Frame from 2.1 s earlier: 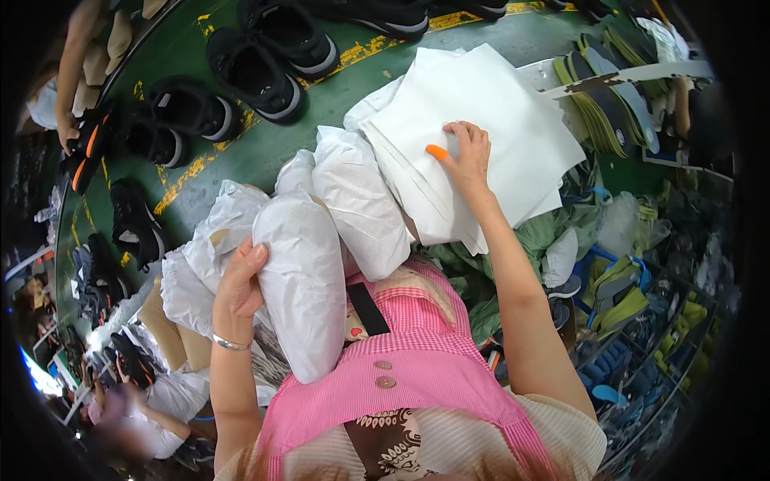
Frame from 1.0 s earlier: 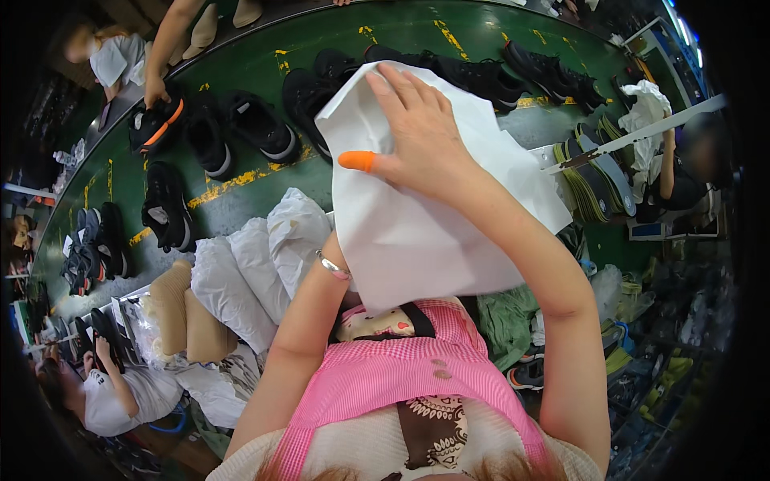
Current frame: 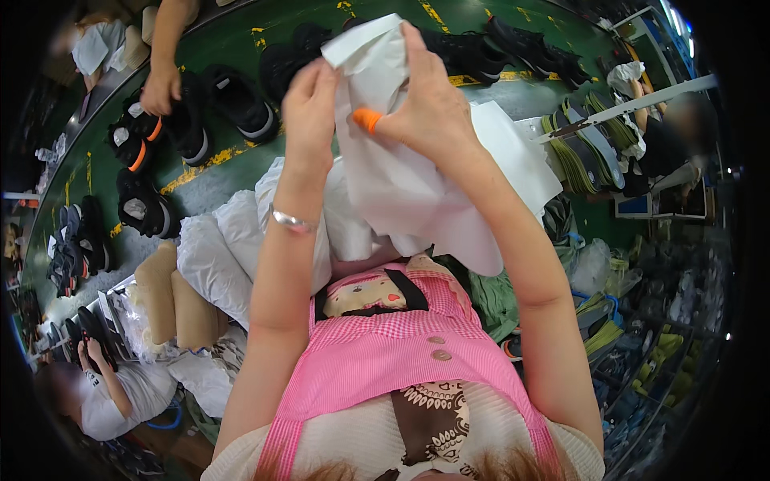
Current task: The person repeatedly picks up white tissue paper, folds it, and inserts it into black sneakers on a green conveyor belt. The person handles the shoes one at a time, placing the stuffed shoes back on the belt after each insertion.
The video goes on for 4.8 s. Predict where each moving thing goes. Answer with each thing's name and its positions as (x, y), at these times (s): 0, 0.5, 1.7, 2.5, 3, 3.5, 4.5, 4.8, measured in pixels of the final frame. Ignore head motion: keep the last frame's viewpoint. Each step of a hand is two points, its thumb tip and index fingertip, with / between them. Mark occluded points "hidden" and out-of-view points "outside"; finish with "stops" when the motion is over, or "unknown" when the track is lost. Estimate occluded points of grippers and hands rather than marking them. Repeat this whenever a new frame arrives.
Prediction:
white tissue paper sheet: (397, 162) (370, 137) (323, 70) (323, 92) (310, 81) (320, 83) (289, 123) (326, 107)
black sneaker with gray sole: (147, 204) (147, 204) (147, 204) (147, 204) (147, 204) (147, 204) (147, 204) (127, 218)
left hand: (327, 66)/(337, 59) (292, 69)/(337, 48) (267, 57)/(290, 36) (360, 132)/(355, 116) (322, 137)/(308, 100) (299, 115)/(317, 96) (222, 117)/(227, 122) (149, 231)/(138, 235)
right hand: (364, 120)/(413, 26) (372, 85)/(383, 48) (417, 94)/(436, 63) (441, 90)/(386, 86) (431, 123)/(403, 112) (413, 128)/(380, 113) (331, 150)/(354, 101) (371, 132)/(393, 94)

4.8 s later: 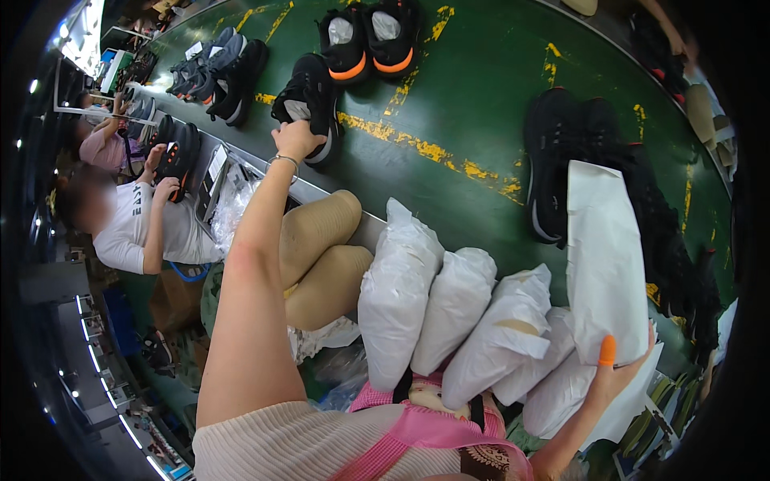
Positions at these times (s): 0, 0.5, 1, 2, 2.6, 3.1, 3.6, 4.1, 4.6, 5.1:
white tissue paper sheet: (605, 259) (602, 258) (644, 291) (614, 290) (596, 249) (579, 230) (566, 210) (570, 218) (552, 208) (547, 207)
black sneaker: (551, 162) (551, 162) (551, 162) (576, 173) (573, 174) (574, 184) (569, 199) (573, 206) (552, 195) (553, 193)
black sneaker with gray sole: (308, 106) (293, 78) stops
black and orange sneaker: (344, 43) (352, 49) (374, 92) (384, 121) stops
black and orange sneaker: (392, 36) (392, 36) (426, 83) (442, 120) stops
left hand: (323, 141)/(305, 131) (356, 58)/(352, 23) (393, 130)/(389, 103) (553, 199)/(563, 166) (563, 199)/(554, 193) (562, 197)/(566, 175) (561, 201)/(572, 175) (546, 198)/(532, 160) (547, 224)/(519, 172) (531, 192)/(531, 172)
right hand: (609, 337)/(646, 321) (608, 325)/(647, 314) (635, 354)/(665, 352) (625, 319)/(652, 297) (595, 267)/(625, 252) (576, 247)/(607, 221) (560, 222)/(579, 214) (574, 226)/(598, 185) (563, 202)/(575, 170) (549, 232)/(577, 192)

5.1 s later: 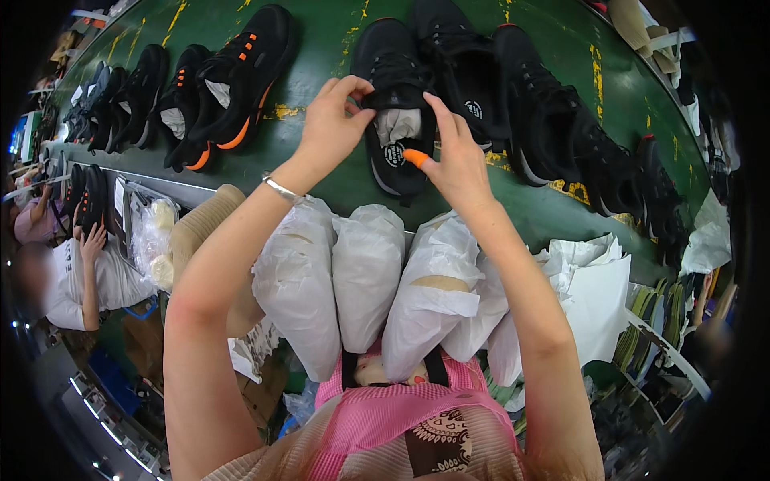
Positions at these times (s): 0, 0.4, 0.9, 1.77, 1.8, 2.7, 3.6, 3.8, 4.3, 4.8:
white tissue paper sheet: (398, 125) (392, 125) (406, 114) (409, 102) (407, 104) (380, 98) stops
white tissue paper sheet: hidden hidden hidden hidden hidden (612, 335) (610, 372) (603, 335) (561, 311) (556, 348)
paper-wrapped shoe form: (431, 295) (431, 295) (431, 295) (431, 295) (431, 295) (499, 303) (632, 248) hidden hidden hidden
black sneaker: (393, 106) (389, 104) (397, 104) (402, 133) (402, 130) (402, 92) stops
black sneaker: (460, 72) (460, 72) (487, 98) hidden hidden (634, 265) stops
left hand: (373, 114)/(366, 92) (369, 103)/(362, 107) (400, 125)/(373, 58) (407, 122)/(376, 124) (407, 122)/(377, 126) (546, 293)/(537, 275) (619, 299)/(623, 287) (592, 292)/(599, 280) (551, 286)/(563, 272) (628, 272)/(646, 240)
right hand: (413, 153)/(432, 95) (401, 133)/(433, 112) (478, 142)/(486, 140) (465, 133)/(478, 99) (478, 145)/(491, 111) (555, 308)/(558, 282) (653, 332)/(652, 314) (636, 320)/(669, 286) (599, 335)/(610, 257) (566, 345)/(605, 264)

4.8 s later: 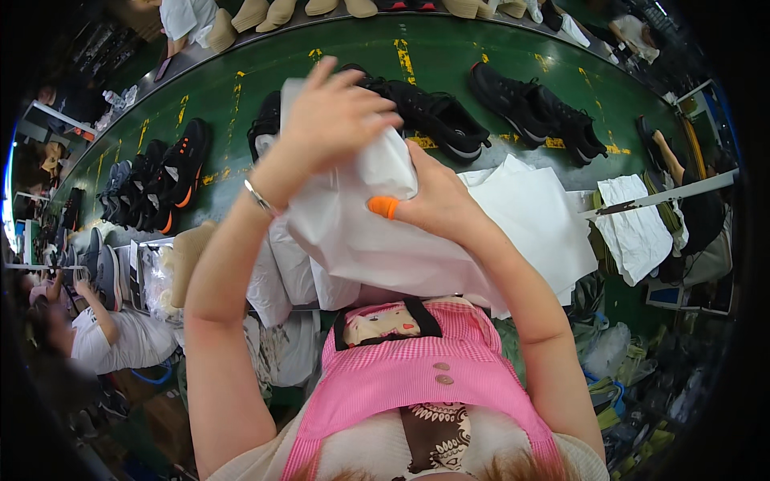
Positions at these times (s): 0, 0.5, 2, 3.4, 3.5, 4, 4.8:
white tissue paper sheet: (367, 210) (389, 140) (343, 151) (354, 125) (338, 122) (360, 183) (301, 144)
black sneaker: (315, 109) (315, 109) (315, 109) (315, 109) (315, 109) (315, 109) (272, 114)
left hand: (378, 124)/(383, 99) (359, 118)/(374, 109) (261, 141)/(293, 114) (306, 150)/(343, 128) (305, 145)/(342, 129) (329, 140)/(314, 140) (279, 133)/(270, 119)
right hand: (377, 205)/(409, 147) (378, 171)/(430, 104) (369, 186)/(378, 166) (419, 146)/(396, 144) (401, 164)/(404, 138) (373, 207)/(396, 171) (309, 157)/(330, 137)

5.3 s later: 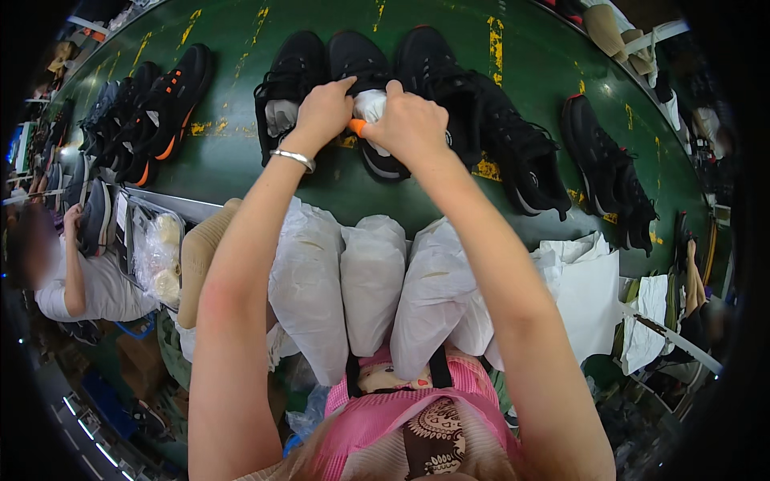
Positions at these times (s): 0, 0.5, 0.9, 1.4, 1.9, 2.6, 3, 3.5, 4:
white tissue paper sheet: (371, 108) (369, 110) (361, 108) (346, 101) (406, 102) (410, 111) stops
paper-wrapped shoe form: (474, 325) (474, 325) (474, 325) (474, 325) (474, 325) (485, 313) (483, 318) (549, 325) (554, 349)
black sneaker: (367, 90) (367, 106) (360, 106) (354, 102) (405, 121) (413, 109) stops
black sneaker: (436, 90) (436, 90) (436, 90) (436, 90) (487, 137) (519, 137) stops
left hand: (348, 100)/(354, 82) (342, 100)/(352, 74) (362, 123)/(338, 126) (340, 114)/(325, 125) (397, 100)/(372, 109) (483, 242)/(476, 241) (478, 246)/(472, 252) (525, 256)/(509, 262) (541, 374)/(538, 337)
right hand: (360, 124)/(392, 100) (374, 122)/(395, 92) (369, 112)/(385, 91) (362, 109)/(380, 97) (495, 171)/(501, 160) (478, 271)/(494, 254) (472, 265)/(489, 244) (550, 274)/(556, 249) (561, 286)/(566, 282)

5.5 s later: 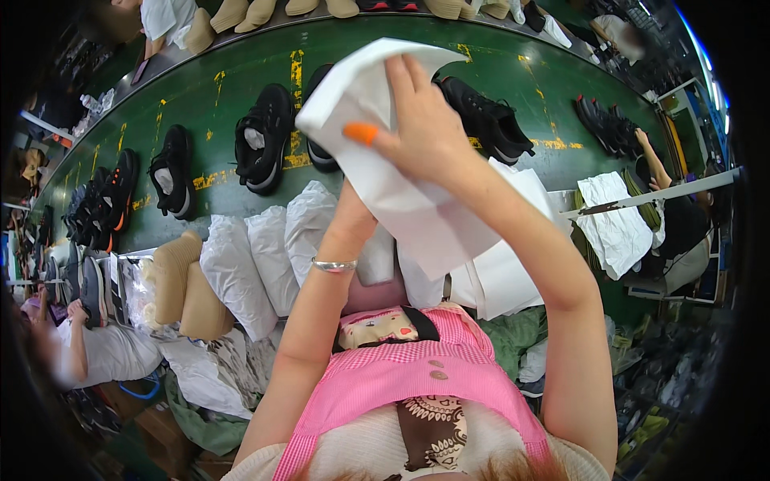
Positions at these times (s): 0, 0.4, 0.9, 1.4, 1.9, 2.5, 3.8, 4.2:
white tissue paper sheet: (403, 156) (413, 178) (416, 194) (376, 157) (364, 197) (368, 202) (396, 166) (348, 126)
left hand: (392, 159)/(391, 137) (375, 170)/(382, 156) (397, 186)/(411, 173) (370, 177)/(386, 164) (362, 166)/(382, 155) (362, 109)/(364, 88) (319, 135)/(348, 113) (279, 117)/(294, 90)
right hand: (357, 130)/(394, 64) (406, 198)/(368, 177) (382, 132)/(407, 69) (375, 152)/(368, 76) (380, 174)/(417, 64) (375, 200)/(392, 106) (427, 126)/(407, 132) (428, 197)/(426, 182)

